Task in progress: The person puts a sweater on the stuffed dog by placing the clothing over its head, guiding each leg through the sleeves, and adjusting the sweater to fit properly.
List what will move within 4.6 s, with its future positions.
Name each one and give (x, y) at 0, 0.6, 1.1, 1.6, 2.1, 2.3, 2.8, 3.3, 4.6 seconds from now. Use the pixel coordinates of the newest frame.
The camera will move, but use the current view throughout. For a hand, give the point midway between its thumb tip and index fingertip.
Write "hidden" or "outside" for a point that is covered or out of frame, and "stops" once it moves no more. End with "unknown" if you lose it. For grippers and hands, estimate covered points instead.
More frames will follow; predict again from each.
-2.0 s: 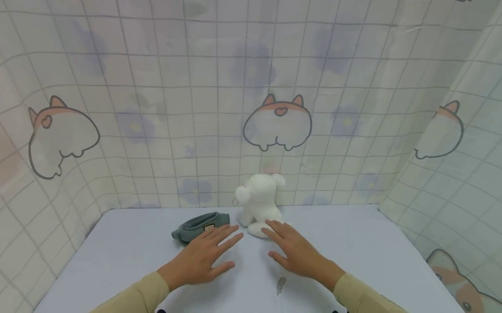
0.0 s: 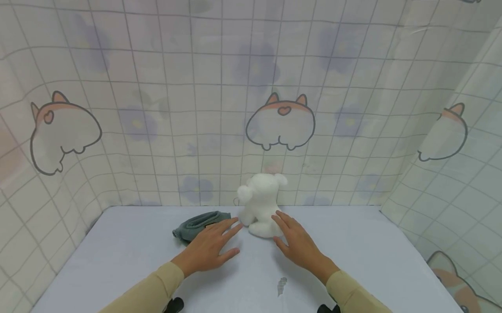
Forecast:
right hand: (272, 224) (273, 220) (271, 218) (271, 215) (269, 212) (268, 212) (268, 210) (270, 211) (272, 211)

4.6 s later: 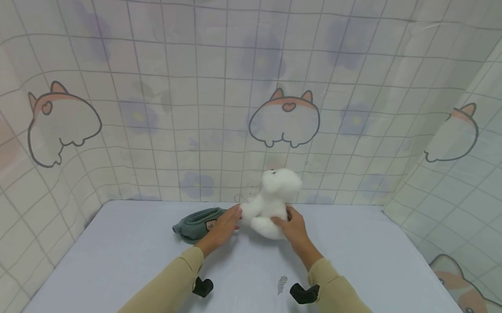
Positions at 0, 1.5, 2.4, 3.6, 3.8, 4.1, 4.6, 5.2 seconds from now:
left hand: (241, 204) (240, 200) (242, 206) (252, 210) stops

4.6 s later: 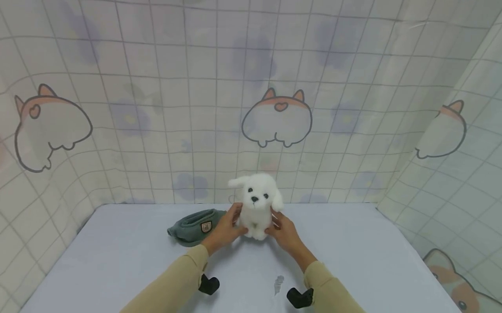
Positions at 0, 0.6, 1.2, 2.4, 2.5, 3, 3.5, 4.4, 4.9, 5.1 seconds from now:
green toy sweater with badge: (195, 226) (195, 226) (195, 226) (195, 226) (195, 226) (200, 223) (203, 224) (211, 235) (217, 245) (218, 246)
left hand: (248, 214) (248, 213) (247, 212) (232, 220) (231, 220) (211, 219) (200, 226) (203, 246) (208, 255) (211, 257)
right hand: (266, 215) (266, 213) (266, 213) (264, 222) (261, 223) (245, 229) (240, 234) (234, 229) (231, 224) (227, 227)

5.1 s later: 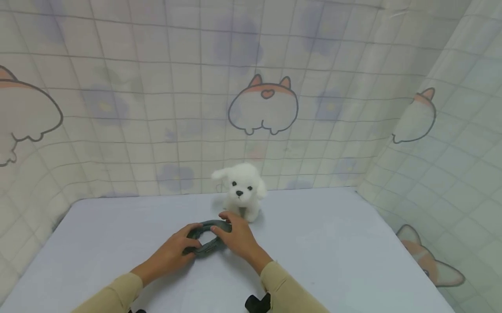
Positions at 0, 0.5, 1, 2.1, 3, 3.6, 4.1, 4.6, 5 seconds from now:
green toy sweater with badge: (208, 237) (208, 238) (207, 237) (208, 243) (218, 238) (233, 216) (238, 200) (243, 195) (242, 194)
left hand: (201, 248) (207, 237) (204, 230) (197, 231) (207, 222) (225, 209) (228, 197) (230, 183) (231, 177)
right hand: (217, 217) (218, 223) (214, 223) (221, 220) (227, 216) (246, 206) (252, 196) (256, 186) (251, 179)

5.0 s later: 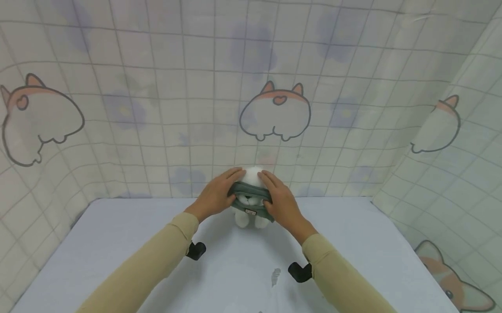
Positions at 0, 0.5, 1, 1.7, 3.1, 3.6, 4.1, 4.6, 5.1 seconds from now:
green toy sweater with badge: (252, 199) (252, 202) (250, 207) (249, 212) (250, 213) (248, 215) (247, 208) (247, 212) (247, 216)
left hand: (241, 182) (243, 187) (240, 187) (237, 190) (235, 197) (237, 198) (233, 191) (237, 199) (236, 201)
right hand: (261, 185) (263, 189) (262, 187) (262, 194) (260, 200) (258, 199) (261, 193) (257, 200) (257, 206)

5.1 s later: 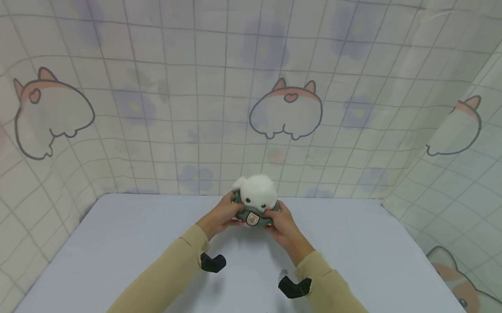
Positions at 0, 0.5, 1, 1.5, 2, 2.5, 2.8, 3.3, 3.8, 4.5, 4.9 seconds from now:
white plush dog: (256, 196) (259, 200) (258, 195) (261, 198) (263, 203) (262, 204) (262, 204) (262, 204) (258, 203) (265, 202) (270, 201)
right hand: (264, 205) (267, 208) (265, 203) (270, 203) (284, 200) (279, 203) (279, 204) (275, 177) (253, 182) (267, 179) (281, 179)

